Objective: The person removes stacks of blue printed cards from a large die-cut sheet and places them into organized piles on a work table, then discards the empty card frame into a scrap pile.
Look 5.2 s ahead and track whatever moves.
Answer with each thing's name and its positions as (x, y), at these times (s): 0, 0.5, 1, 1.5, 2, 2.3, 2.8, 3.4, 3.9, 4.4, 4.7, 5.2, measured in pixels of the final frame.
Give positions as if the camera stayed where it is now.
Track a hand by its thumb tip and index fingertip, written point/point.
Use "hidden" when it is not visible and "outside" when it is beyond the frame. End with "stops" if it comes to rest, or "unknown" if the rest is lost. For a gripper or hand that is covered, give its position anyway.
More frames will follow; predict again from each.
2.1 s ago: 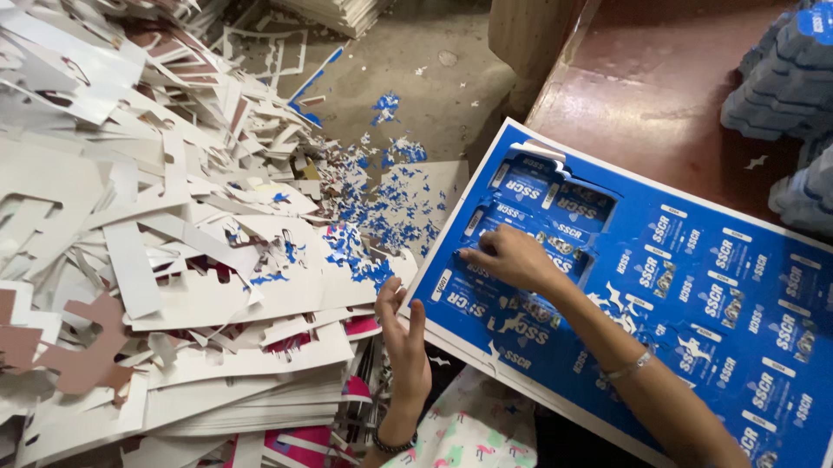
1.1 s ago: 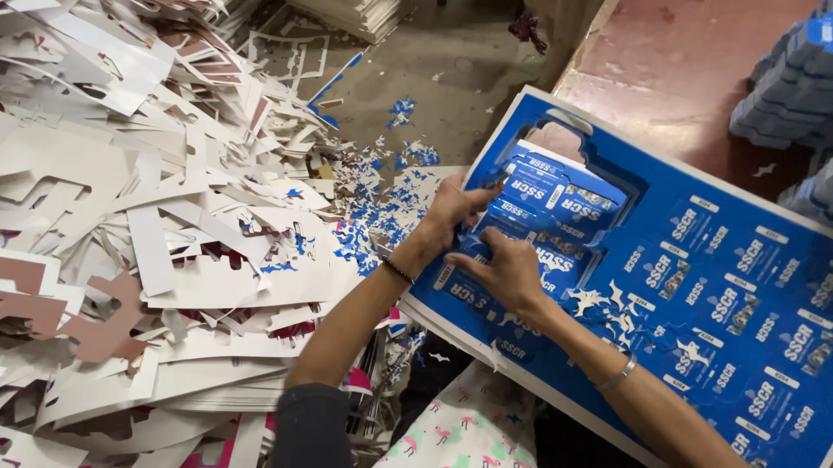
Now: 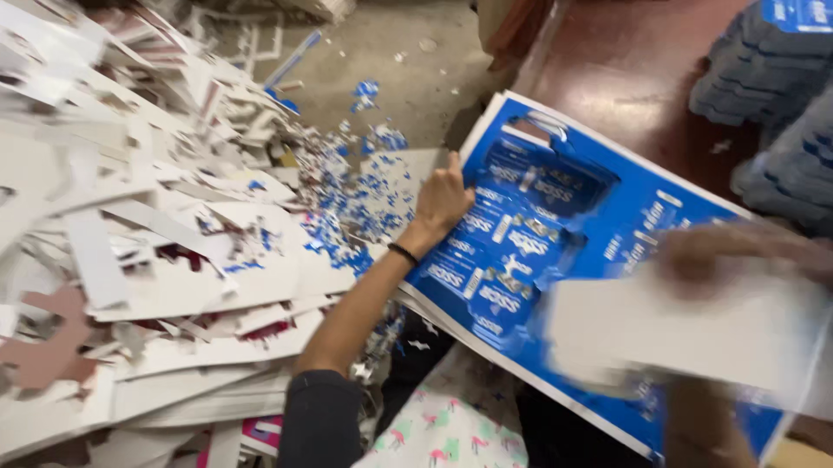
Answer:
stack of large blue printed cards: (677, 325) (706, 269) (727, 241) (706, 190) (683, 219) (693, 197) (692, 192) (671, 180) (665, 173) (661, 163) (683, 175) (724, 300)
left hand: (469, 185)/(451, 155) (578, 244)/(536, 149) (639, 239)/(666, 211) (691, 203)/(680, 179) (687, 204)/(687, 214) (693, 206)/(681, 189) (690, 206)/(675, 187) (659, 168)/(678, 182) (654, 167)/(671, 175) (652, 157)/(657, 162) (687, 181)/(682, 178) (674, 310)/(691, 278)
right hand: (610, 252)/(595, 253) (831, 220)/(782, 232) outside/(787, 203) (786, 229)/(745, 203) (726, 226)/(697, 261) (741, 207)/(727, 239) (717, 211)/(716, 234) outside/(801, 227) (708, 171)/(724, 172) (664, 222)/(708, 201) (691, 238)/(721, 222) (743, 340)/(798, 294)

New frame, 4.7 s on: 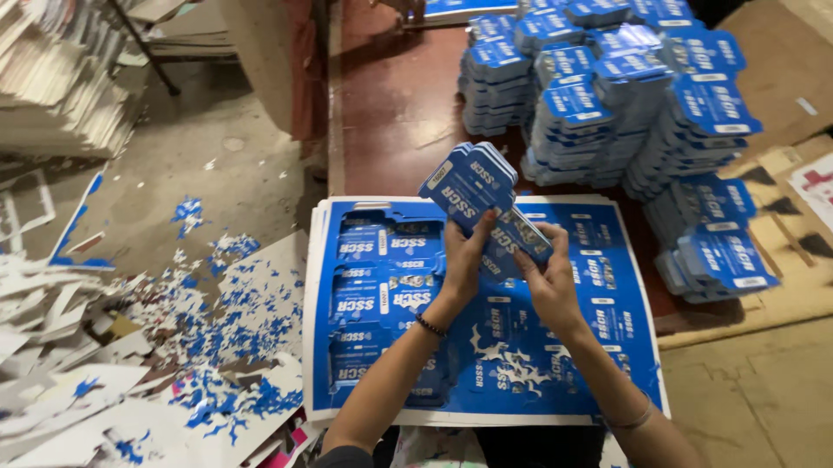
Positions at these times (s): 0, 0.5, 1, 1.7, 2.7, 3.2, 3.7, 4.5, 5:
stack of large blue printed cards: (487, 208) (599, 290) (780, 242) (746, 237) (704, 297) stops
blue die-cut sheets with cut-out window: (482, 306) (482, 306) (482, 306) (482, 306) (474, 323) (481, 327) (496, 317) (439, 312) (422, 282)
stack of small blue printed cards: hidden hidden hidden hidden (478, 265) (486, 260) (497, 257) (493, 285) (416, 245)
left hand: (492, 212)/(489, 207) (538, 317)/(534, 286) (524, 275)/(505, 219) (502, 250)/(483, 215) (437, 245)/(435, 260) (467, 236)/(445, 230) (432, 219)/(440, 220) (441, 323)/(354, 281) (384, 268)/(352, 249)
right hand: (518, 252)/(529, 229) (588, 317)/(597, 268) (795, 268)/(795, 257) (778, 261)/(763, 266) (567, 258)/(613, 228) (606, 262)/(627, 247) (632, 255)/(626, 249) (627, 284)/(640, 257) (582, 255)/(589, 229)

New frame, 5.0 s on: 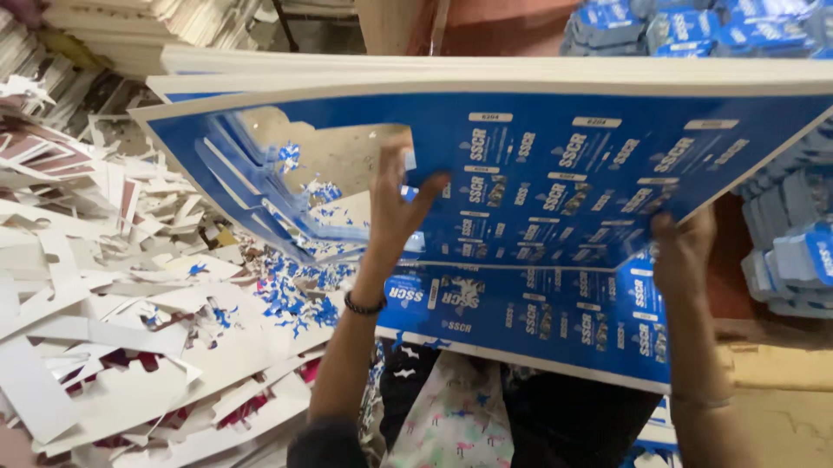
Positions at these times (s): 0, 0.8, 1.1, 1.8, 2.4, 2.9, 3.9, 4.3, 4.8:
blue die-cut sheets with cut-out window: (488, 175) (462, 232) (446, 173) (447, 190) (469, 239) (468, 233) (478, 248) (471, 248) (471, 244)
stack of blue printed sheets: (534, 319) (534, 319) (524, 319) (538, 344) (533, 285) stops
stack of small blue printed cards: (487, 162) (472, 177) (465, 107) (431, 87) (478, 182) (476, 181) (476, 199) stops
left hand: (455, 174)/(430, 154) (448, 203)/(453, 203) (438, 145)/(438, 142) (395, 132)/(410, 136) (451, 207)/(452, 214) (448, 211)/(449, 217) (459, 226)/(437, 229) (459, 231)/(433, 241) (455, 235)/(429, 253)
right hand: (652, 199)/(666, 177) (608, 251)/(596, 260) (490, 425)/(477, 371) (437, 364)/(430, 320) (602, 224)/(600, 213) (606, 160)/(597, 171) (591, 173)/(616, 159) (600, 165)/(604, 171) (592, 159)/(603, 169)

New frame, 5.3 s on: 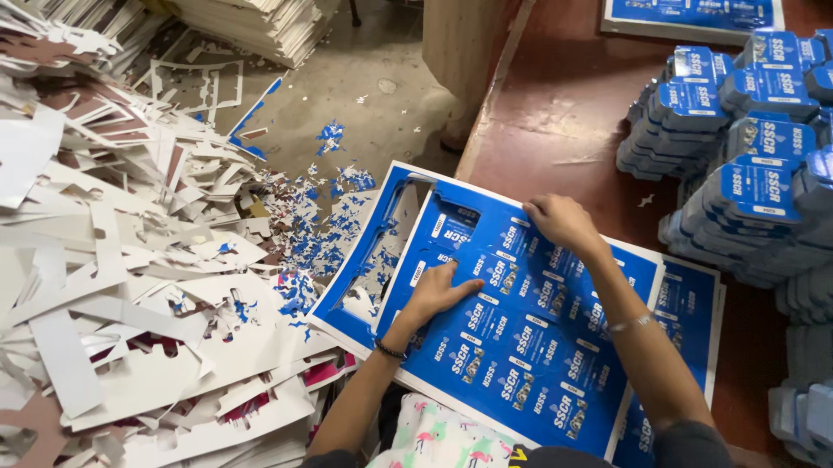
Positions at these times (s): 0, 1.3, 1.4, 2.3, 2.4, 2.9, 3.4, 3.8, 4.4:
blue die-cut sheets with cut-out window: (492, 309) (504, 310) (498, 308) (501, 323) (498, 321) (501, 319) (515, 295) (511, 298) (510, 309)
stack of small blue printed cards: (504, 255) (502, 265) (499, 267) (486, 293) (489, 287) (473, 292) (513, 269) (510, 279) (498, 299)
left hand: (482, 285)/(458, 284) (498, 218)/(503, 218) (496, 232)/(506, 222) (463, 244)/(495, 239) (470, 238)/(496, 239) (479, 250)/(508, 249) (490, 265)/(508, 232) (484, 266)/(499, 244) (481, 276)/(520, 262)
right hand: (528, 208)/(532, 211) (538, 201)/(538, 210) (541, 203)/(539, 213) (587, 239)/(570, 263) (598, 238)/(572, 268) (563, 254)/(548, 272) (571, 268)/(543, 229) (574, 278)/(562, 258) (566, 291)/(564, 284)

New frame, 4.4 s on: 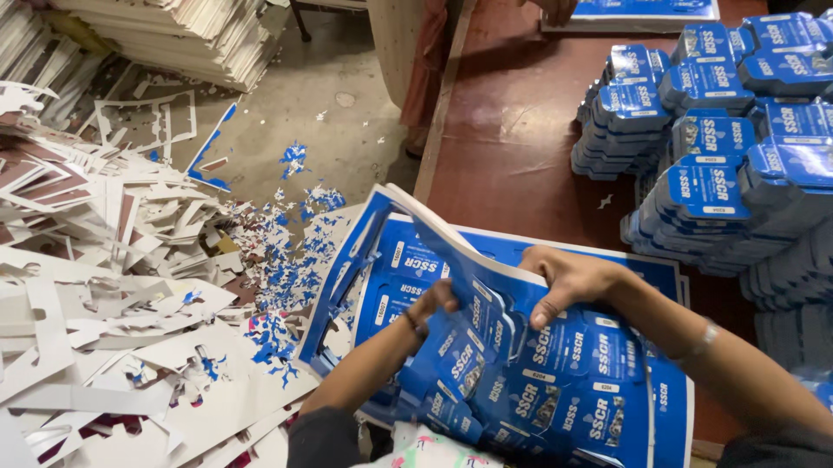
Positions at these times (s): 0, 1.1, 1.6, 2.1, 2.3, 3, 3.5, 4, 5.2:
blue die-cut sheets with cut-out window: (484, 344) (477, 347) (467, 344) (473, 338) (467, 341) (465, 341) (465, 345) (460, 348) (455, 345)
stack of small blue printed cards: (471, 335) (467, 348) (466, 330) (476, 336) (471, 340) (463, 312) (467, 289) (463, 294) (456, 287)
left hand: (454, 307)/(493, 287) (440, 321)/(478, 293) (438, 310)/(466, 284) (446, 309)/(489, 299) (445, 309)/(490, 299) (448, 272)/(474, 265) (445, 231)/(465, 256) (445, 227)/(460, 241) (438, 221)/(454, 235)
right hand: (534, 330)/(533, 318) (490, 289)/(514, 302) (496, 264)/(519, 278) (498, 271)/(516, 288) (490, 266)/(515, 284) (487, 239)/(498, 246) (460, 264)/(493, 251) (456, 256)/(460, 255) (438, 265)/(466, 250)

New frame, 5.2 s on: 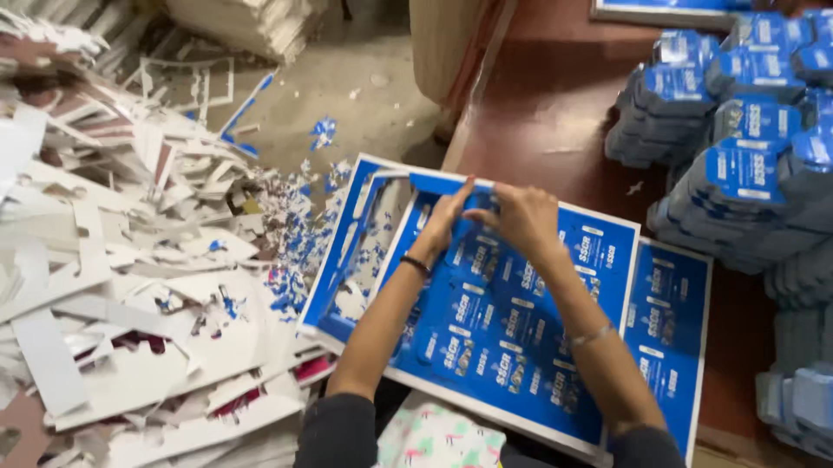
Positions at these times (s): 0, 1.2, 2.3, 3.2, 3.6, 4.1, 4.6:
stack of small blue printed cards: (484, 238) (495, 295) (513, 245) (520, 295) (391, 238) (550, 221) (597, 234)
left hand: (470, 181)/(484, 198) (491, 183)/(479, 219) (525, 259)/(539, 226) (517, 301)/(534, 273) (376, 210)/(395, 203) (568, 225)/(586, 207) (581, 251)/(579, 227)
right hand: (469, 214)/(498, 204) (487, 327)/(488, 321) (510, 288)/(548, 226) (481, 299)/(482, 277) (484, 303)/(481, 278) (564, 264)/(567, 241) (582, 266)/(604, 244)

